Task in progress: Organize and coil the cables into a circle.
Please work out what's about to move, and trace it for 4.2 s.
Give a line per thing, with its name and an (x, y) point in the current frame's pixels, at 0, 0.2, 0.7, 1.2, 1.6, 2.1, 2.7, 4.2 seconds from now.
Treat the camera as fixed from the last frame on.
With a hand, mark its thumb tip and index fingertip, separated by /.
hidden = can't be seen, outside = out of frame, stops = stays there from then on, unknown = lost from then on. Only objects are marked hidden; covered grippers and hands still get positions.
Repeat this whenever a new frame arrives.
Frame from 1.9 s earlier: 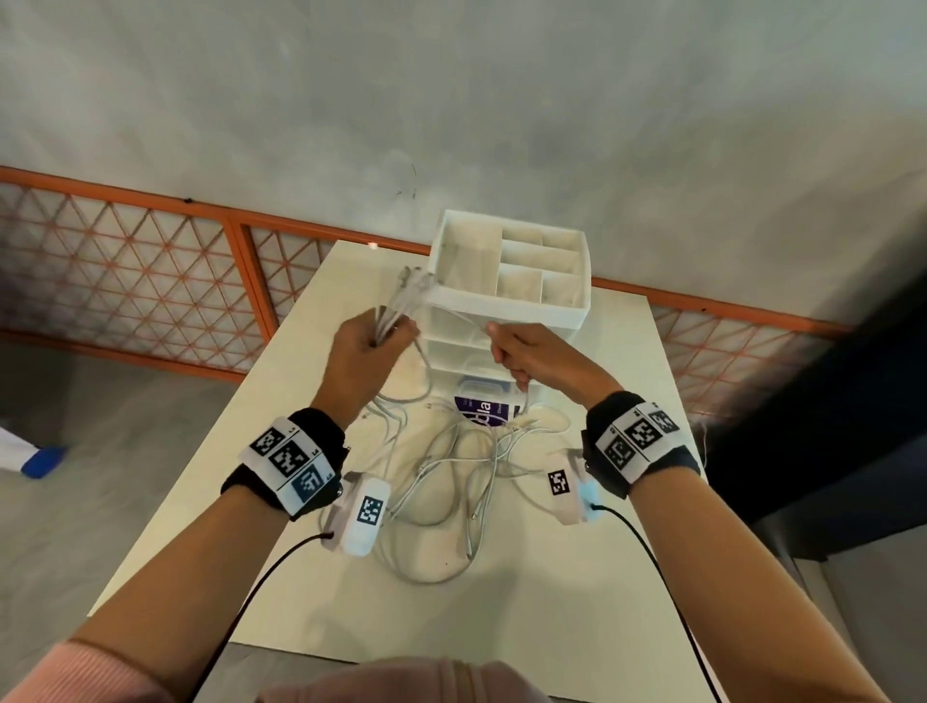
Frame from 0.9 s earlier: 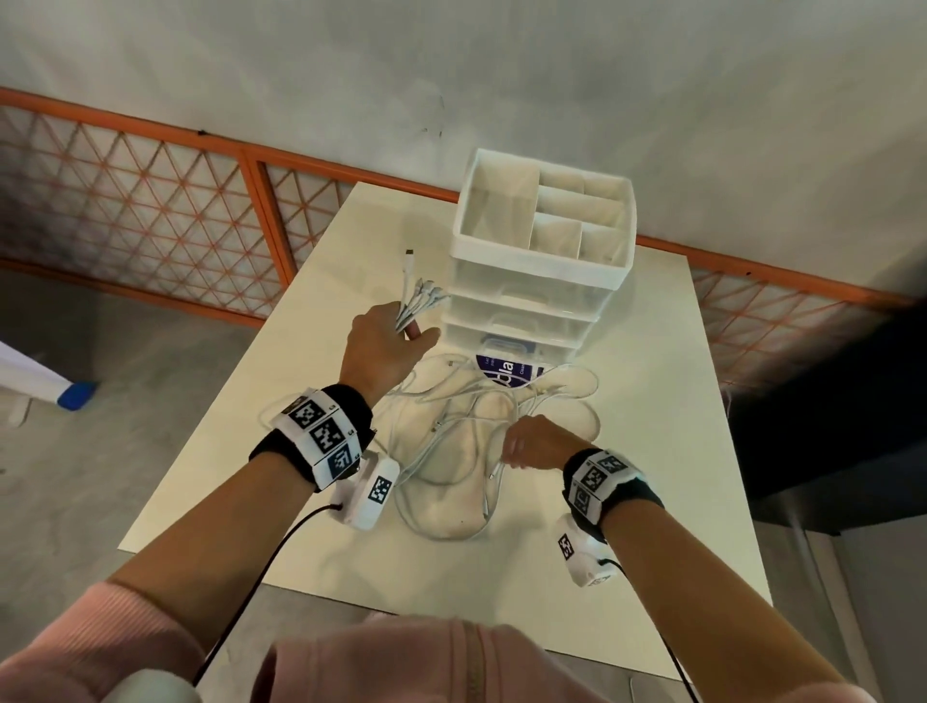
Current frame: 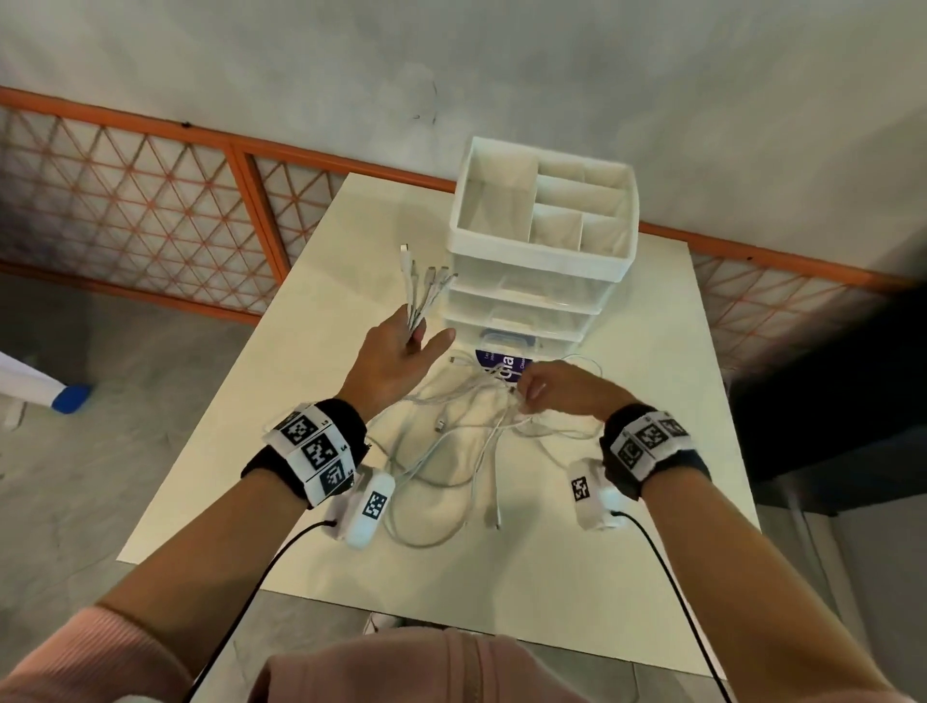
bunch of white cables: (456, 413) (497, 402) (517, 384) (522, 380) (504, 360) (483, 356) (529, 281) (505, 300)
left hand: (449, 331)/(413, 344) (503, 331)/(463, 337) (539, 321)/(549, 290) (532, 333)/(544, 351) (517, 301)/(532, 320) (474, 238)/(435, 276) (470, 253)/(443, 293) (414, 260)/(391, 295)
right hand: (523, 410)/(521, 398) (547, 320)/(545, 297) (525, 283)/(543, 257) (519, 302)/(525, 243) (493, 407)/(472, 365) (521, 384)/(538, 382) (514, 353)/(556, 365) (575, 314)/(572, 324)

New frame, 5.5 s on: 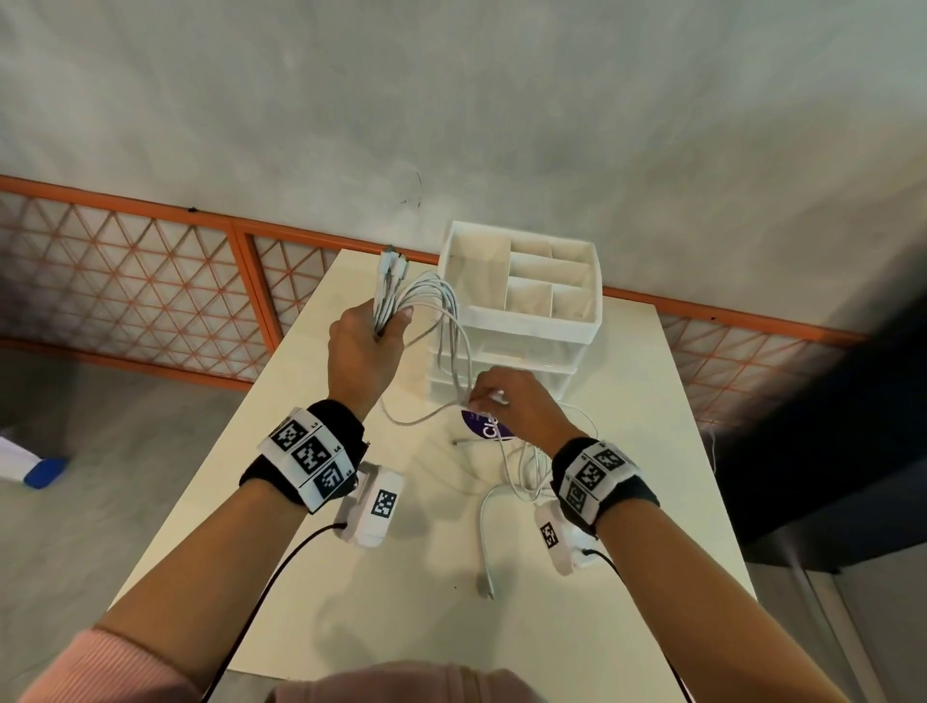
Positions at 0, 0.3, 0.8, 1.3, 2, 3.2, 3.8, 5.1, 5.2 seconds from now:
bunch of white cables: (456, 362) (477, 365) (476, 378) (469, 339) (490, 333) (461, 383) (468, 385) (450, 392) (451, 392)
left hand: (407, 309)/(386, 341) (389, 302)/(372, 337) (389, 294)/(370, 326) (457, 314)/(454, 326) (394, 335)/(377, 337) (311, 298)/(336, 325) (286, 264)/(294, 319) (292, 264)/(306, 309) (310, 269)/(316, 312)
right hand: (468, 406)/(471, 404) (527, 406)/(527, 409) (585, 447)/(584, 437) (451, 362)/(462, 306) (534, 358)/(547, 379) (591, 360)/(576, 376) (584, 398)/(600, 409) (509, 432)/(512, 433) (511, 433)/(517, 430)

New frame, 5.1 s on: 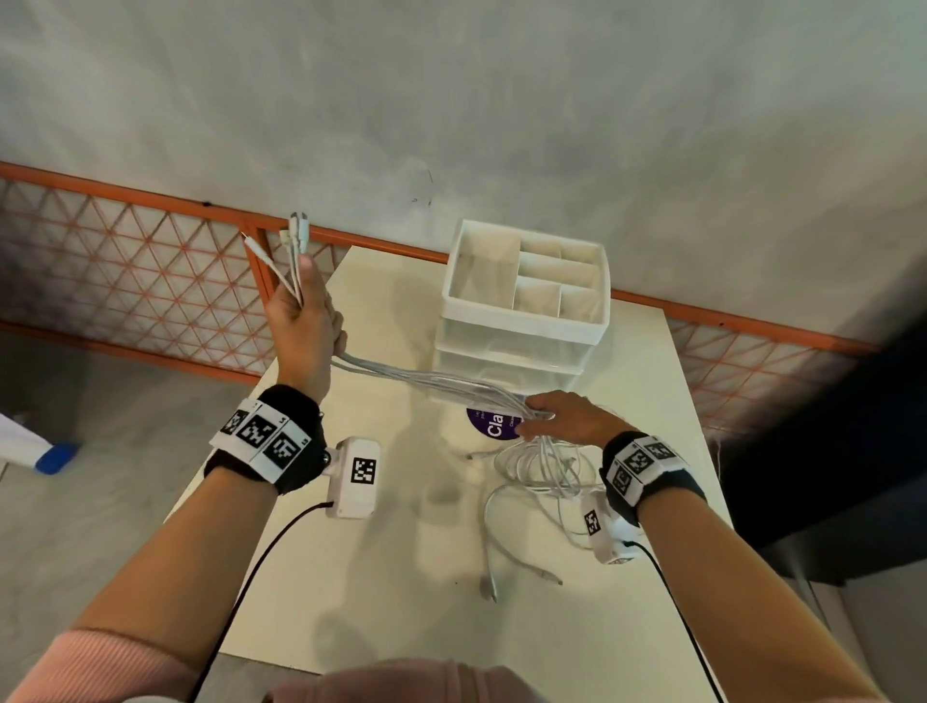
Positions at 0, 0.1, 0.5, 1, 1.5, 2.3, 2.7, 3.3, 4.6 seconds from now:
bunch of white cables: (456, 387) (457, 387) (473, 367) (481, 338) (468, 334) (453, 361) (462, 348) (483, 341) (474, 361)
left hand: (304, 256)/(317, 300) (322, 261)/(327, 304) (474, 388)/(468, 346) (441, 346)/(412, 358) (374, 289)/(362, 311) (344, 289)/(336, 313) (352, 281)/(340, 311) (395, 272)/(395, 285) (461, 256)/(458, 275)
right hand: (513, 429)/(516, 431) (516, 431)/(521, 427) (485, 395)/(501, 390) (501, 383)/(517, 388) (529, 396)/(555, 408) (557, 395)/(561, 404) (556, 410)/(556, 420) (589, 439)/(599, 426) (476, 428)/(492, 374)

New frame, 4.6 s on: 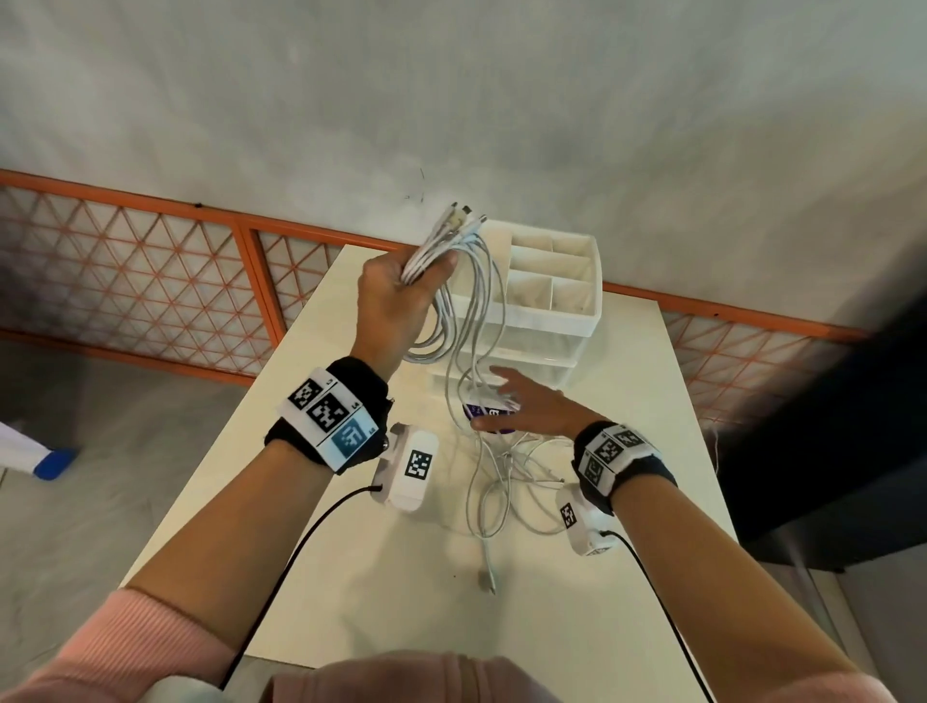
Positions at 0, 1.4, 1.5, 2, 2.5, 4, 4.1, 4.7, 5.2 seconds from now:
bunch of white cables: (466, 355) (500, 361) (488, 345) (500, 307) (489, 359) (490, 437) (488, 436) (487, 420) (470, 382)
left hand: (450, 250)/(448, 269) (492, 344)/(489, 364) (483, 313)/(481, 337) (424, 247)/(415, 284) (448, 304)/(430, 329) (473, 359)/(481, 385) (486, 363)/(487, 383) (490, 321)/(505, 352) (430, 255)/(417, 293)
right hand: (470, 422)/(486, 369) (513, 315)/(501, 347) (504, 342)/(524, 364) (559, 396)/(592, 418) (547, 452)/(561, 412) (498, 371)/(508, 373) (495, 366)/(503, 368) (472, 397)/(474, 351) (485, 405)/(513, 379)

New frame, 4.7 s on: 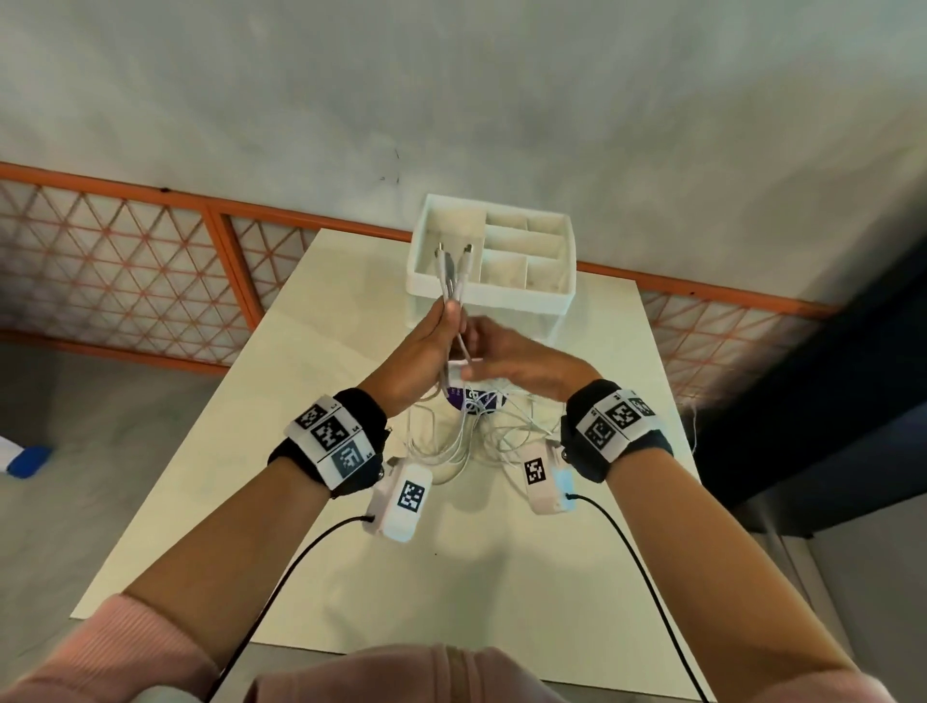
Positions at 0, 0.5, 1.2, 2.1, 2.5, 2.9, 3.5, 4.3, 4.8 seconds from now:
bunch of white cables: (461, 399) (443, 362) (497, 286) (462, 337) (479, 325) (476, 297) (473, 290) (461, 290) (471, 296)
left hand: (460, 299)/(477, 330) (396, 232)/(384, 271) (416, 247)/(419, 257) (453, 311)/(469, 293) (465, 292)/(464, 320) (414, 234)/(407, 276) (395, 209)/(391, 256) (390, 206)/(389, 259) (436, 225)/(423, 271)
right hand: (444, 376)/(448, 330) (461, 384)/(489, 359) (476, 351)/(510, 370) (465, 322)/(486, 367) (473, 318)/(492, 346) (504, 385)/(521, 384) (515, 407)/(530, 401) (524, 398)/(531, 427) (487, 428)/(512, 386)

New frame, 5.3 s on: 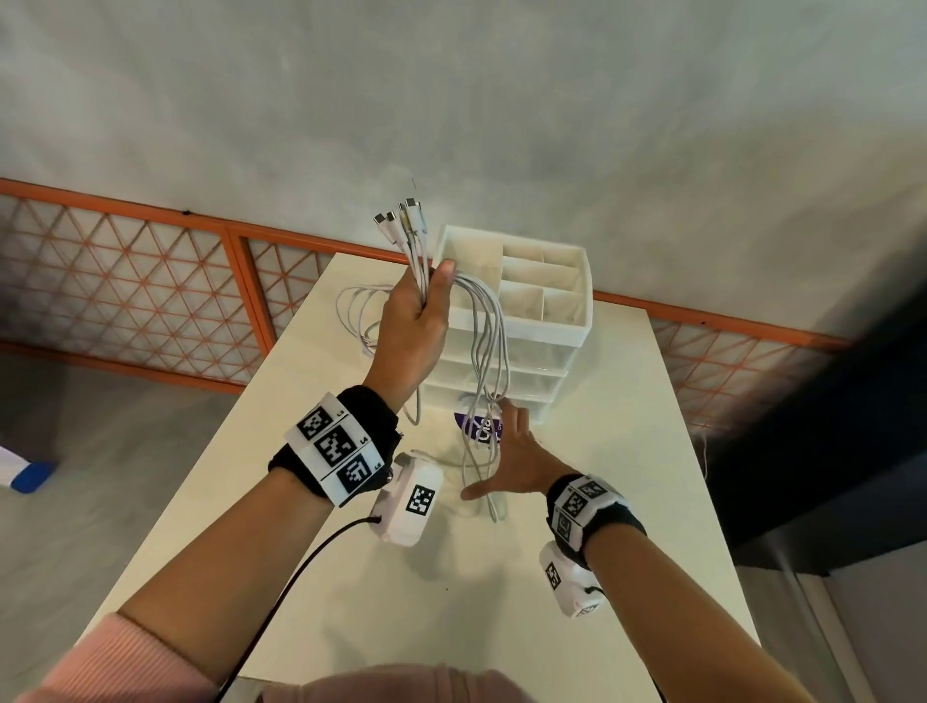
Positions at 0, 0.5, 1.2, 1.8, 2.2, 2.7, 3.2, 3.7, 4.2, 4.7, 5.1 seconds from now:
bunch of white cables: (485, 336) (456, 336) (494, 397) (505, 449) (511, 450) (510, 450) (512, 450) (511, 451) (510, 451) (511, 448) (503, 439)
left hand: (450, 263)/(438, 304) (387, 244)/(390, 286) (501, 355)/(492, 372) (501, 348)/(499, 370) (494, 351)/(501, 372) (498, 344)/(501, 358) (487, 335)/(501, 359) (500, 348)/(506, 362) (497, 345)/(499, 365) (498, 341)/(495, 358) (427, 306)/(429, 326)
right hand: (460, 496)/(492, 399) (550, 460)/(541, 436) (596, 420)/(586, 399) (533, 294)/(502, 302) (506, 323)/(493, 299) (492, 311)/(497, 297) (502, 315)/(504, 292) (490, 312)/(488, 304) (495, 297)/(499, 296) (495, 295)/(485, 277) (462, 393)/(464, 409)

